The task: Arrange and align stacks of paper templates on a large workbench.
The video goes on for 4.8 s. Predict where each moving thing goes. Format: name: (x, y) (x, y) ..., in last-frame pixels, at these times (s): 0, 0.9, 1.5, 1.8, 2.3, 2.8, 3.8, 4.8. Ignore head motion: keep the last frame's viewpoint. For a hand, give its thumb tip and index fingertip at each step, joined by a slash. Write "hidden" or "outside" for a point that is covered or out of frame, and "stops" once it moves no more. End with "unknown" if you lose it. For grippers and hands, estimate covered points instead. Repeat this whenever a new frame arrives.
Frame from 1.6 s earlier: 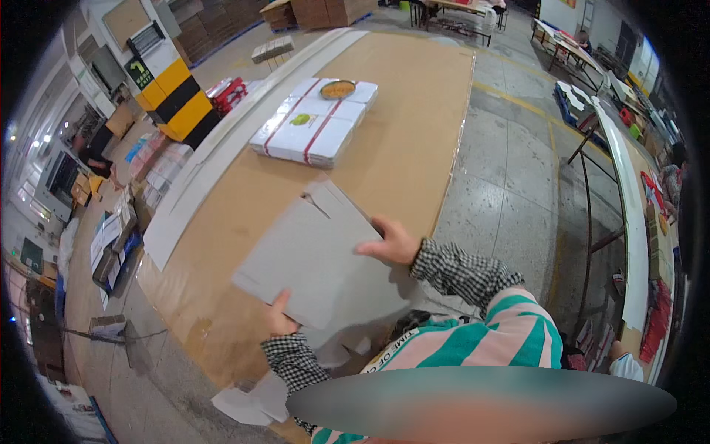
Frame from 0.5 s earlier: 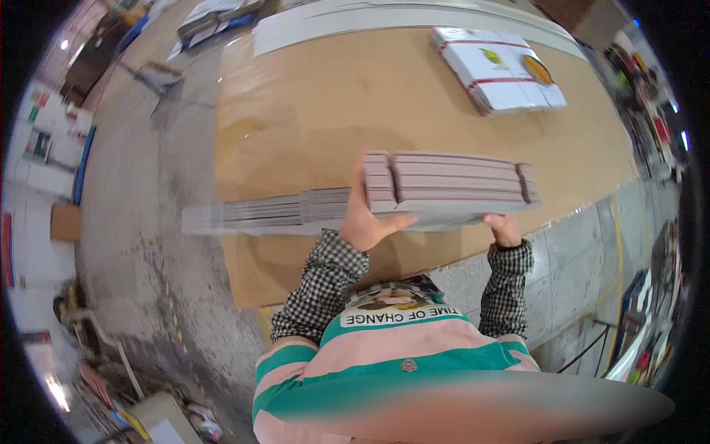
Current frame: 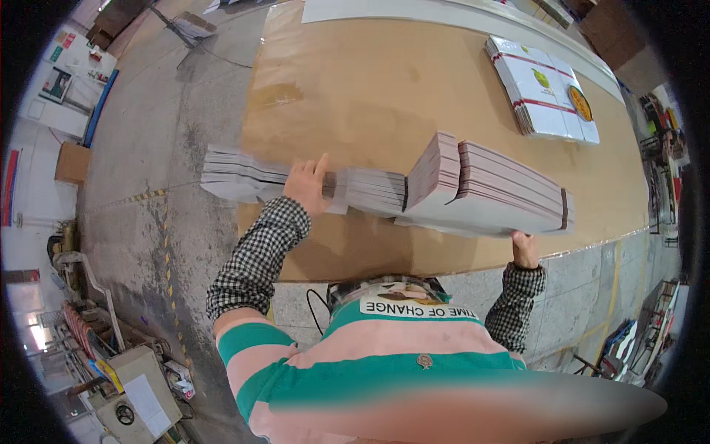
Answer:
stack of white die-cut paper templates: (399, 194) (398, 257) (355, 267) (364, 266) (358, 262) (342, 255) (294, 269) (305, 271)
left hand: (325, 202)/(323, 156) (339, 282)/(341, 270) (229, 278)/(232, 271) (223, 272)/(228, 264) (225, 279)/(226, 272) (233, 273)/(240, 258) (258, 287)/(254, 267) (243, 281)/(256, 259)
right hand: (516, 231)/(510, 217) (488, 202)/(482, 207) (487, 176)/(479, 185) (489, 182)/(498, 189) (412, 143)/(422, 143) (385, 123)/(394, 124) (214, 218)/(229, 219) (233, 233)/(244, 219)

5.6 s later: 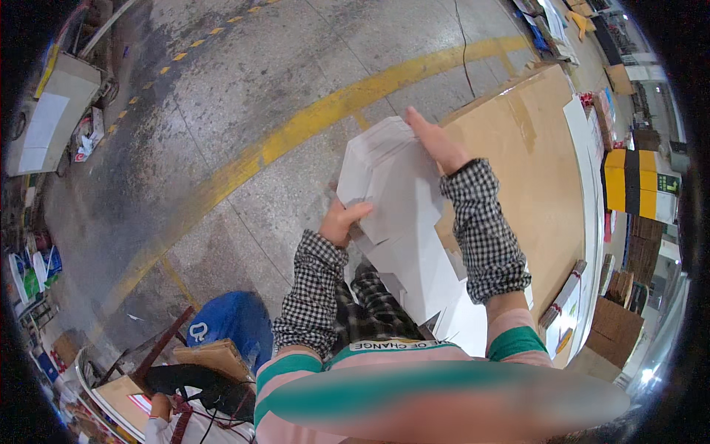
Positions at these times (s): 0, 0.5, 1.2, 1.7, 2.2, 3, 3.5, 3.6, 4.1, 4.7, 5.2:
stack of white die-cut paper templates: (413, 244) (416, 252) (421, 244) (421, 254) (417, 262) (431, 276) (423, 279) (419, 277) (418, 271) (424, 276) (418, 277)
left hand: (363, 201)/(366, 184) (387, 236)/(384, 207) (373, 217)/(369, 198) (382, 236)/(377, 212) (382, 227)/(381, 211) (366, 241)/(364, 230) (330, 197)/(322, 184) (329, 191)/(321, 180) (351, 214)/(334, 197) (359, 225)/(346, 206) (341, 198)/(336, 194)
right hand: (409, 110)/(404, 124) (425, 121)/(412, 138) (407, 118)/(400, 135) (415, 135)/(402, 153) (427, 126)/(400, 143) (523, 228)/(512, 222) (503, 273)/(501, 278) (502, 271)/(501, 275) (497, 249)/(495, 252) (501, 242)/(496, 245) (515, 258)/(509, 255)

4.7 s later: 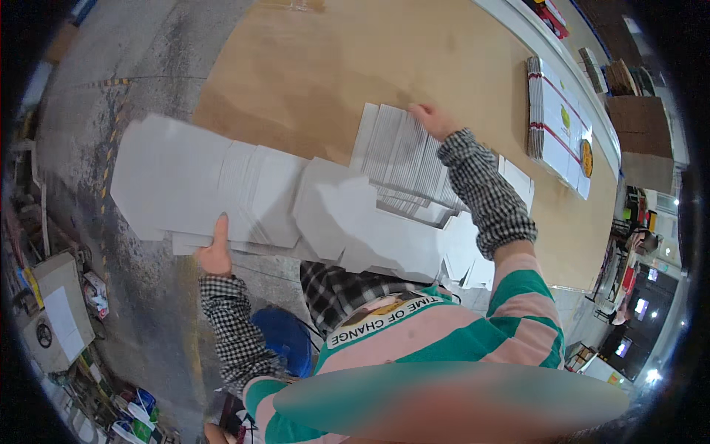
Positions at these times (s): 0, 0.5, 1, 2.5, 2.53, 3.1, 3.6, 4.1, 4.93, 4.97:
stack of white die-cut paper templates: (338, 205) (346, 207) (350, 209) (304, 176) (303, 176) (324, 186) (378, 202) (385, 205) stops
left hand: (225, 217)/(214, 210) (209, 207)/(213, 204) (209, 209)/(207, 213) (260, 190)/(276, 174) (264, 193)/(276, 178) (277, 211)/(276, 190) (242, 210)/(242, 202) (219, 202)/(228, 200) (229, 202)/(222, 201) (222, 202)/(222, 204)
right hand: (413, 106)/(417, 113) (437, 109)/(434, 111) (400, 110)/(402, 107) (257, 109)/(259, 112) (255, 110)/(258, 113) (296, 82)/(291, 96) (488, 127)/(491, 129) (477, 140)/(483, 139) (486, 146)/(491, 145) (485, 146)/(490, 145)

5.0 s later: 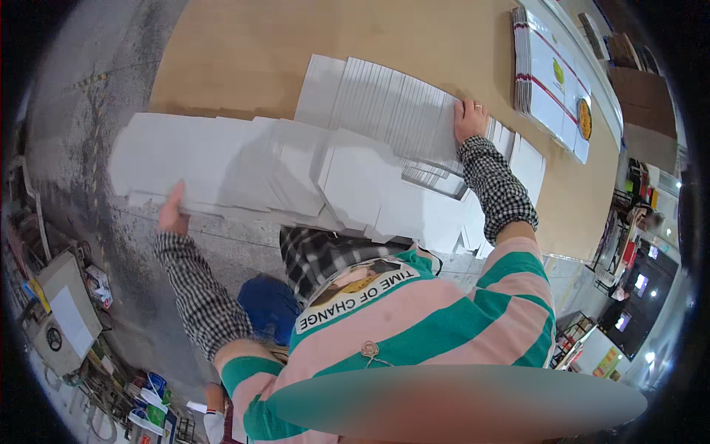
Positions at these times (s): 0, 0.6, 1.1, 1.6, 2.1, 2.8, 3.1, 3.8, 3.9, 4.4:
stack of white die-cut paper templates: (338, 172) (337, 166) (333, 165) (325, 163) (328, 163) (327, 159) (312, 153) (237, 146) (237, 146) (243, 151)
left hand: (178, 179)/(182, 179) (186, 181)/(181, 184) (182, 179)/(170, 188) (176, 180)/(169, 185) (167, 171)/(177, 182) (184, 178)/(176, 198) (179, 169)/(184, 180) (195, 176)/(206, 163) (184, 171)/(198, 156) (213, 171)/(222, 164)
right hand: (457, 104)/(465, 103) (466, 109)/(473, 106) (469, 111)/(478, 107) (471, 112)/(478, 109) (474, 115)/(480, 111) (479, 119)/(484, 117) (479, 115)/(484, 111) (207, 104)/(214, 103) (211, 100)/(217, 100) (210, 94)/(218, 95)

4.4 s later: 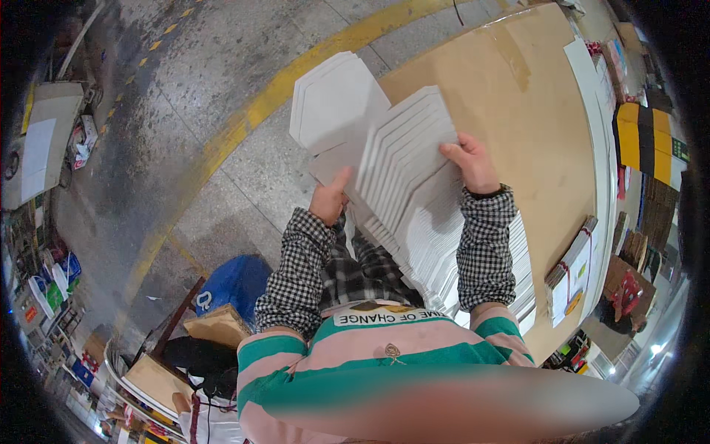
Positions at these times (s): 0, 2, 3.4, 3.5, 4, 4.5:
left hand: (352, 178)/(355, 174) (320, 121)/(339, 120) (329, 130)/(336, 123) stops
right hand: (439, 143)/(436, 145) (398, 131)/(398, 133) (432, 142)/(432, 147) (420, 153)/(422, 156) (429, 138)/(432, 146) (401, 140)/(414, 148)

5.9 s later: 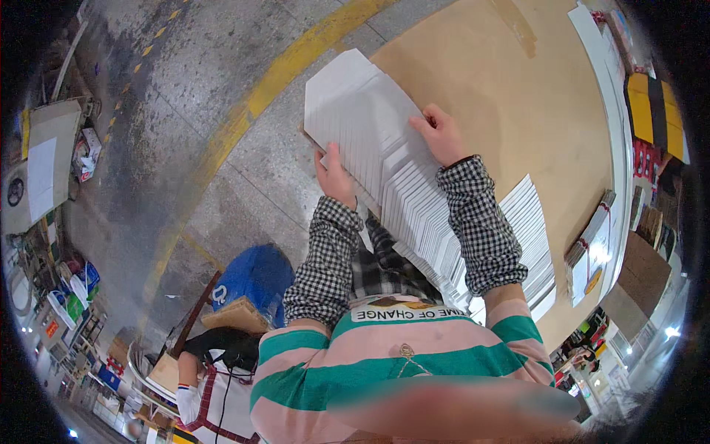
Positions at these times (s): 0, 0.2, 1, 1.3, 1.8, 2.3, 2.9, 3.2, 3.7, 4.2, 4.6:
stack of white die-cut paper templates: (408, 189) (409, 191) (412, 190) (415, 193) (421, 193) (421, 189) (425, 193) (428, 196) (428, 198) stops
left hand: (330, 144)/(327, 140) (327, 143)/(326, 139) (332, 148)/(318, 143) (352, 178)/(338, 167) (368, 179)/(363, 169) (371, 178)/(357, 165) (366, 174)/(358, 164) (370, 176)/(358, 166) (371, 175)/(358, 166) stops
right hand: (412, 121)/(427, 127) (412, 120)/(426, 125) (421, 118)/(430, 125) (453, 135)/(452, 138) (430, 173)/(441, 163) (440, 165)/(444, 161) (436, 157)/(444, 156) (454, 177)/(455, 171) (445, 172)/(452, 169) (445, 170)/(449, 167) (446, 169)/(447, 164)

